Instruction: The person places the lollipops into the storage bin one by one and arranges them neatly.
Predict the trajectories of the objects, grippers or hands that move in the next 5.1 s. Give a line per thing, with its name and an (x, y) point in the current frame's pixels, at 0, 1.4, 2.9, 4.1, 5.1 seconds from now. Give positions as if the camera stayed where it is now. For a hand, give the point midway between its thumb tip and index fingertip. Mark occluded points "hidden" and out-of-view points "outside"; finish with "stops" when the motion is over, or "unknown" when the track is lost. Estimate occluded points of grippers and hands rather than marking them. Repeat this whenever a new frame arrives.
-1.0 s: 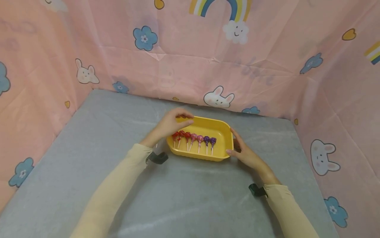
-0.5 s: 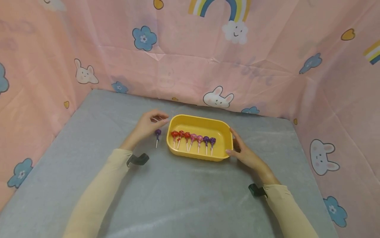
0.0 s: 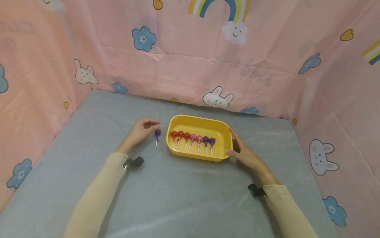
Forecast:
purple lollipop: (157, 134) (158, 134) (177, 119) (202, 122) (218, 130)
left hand: (166, 125) (165, 131) (184, 117) (209, 120) (223, 129)

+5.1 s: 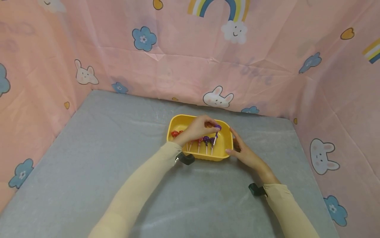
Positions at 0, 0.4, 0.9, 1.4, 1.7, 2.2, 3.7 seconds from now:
purple lollipop: (218, 130) (222, 134) (222, 136) (221, 140) (221, 140) stops
left hand: (223, 128) (228, 132) (229, 135) (228, 137) stops

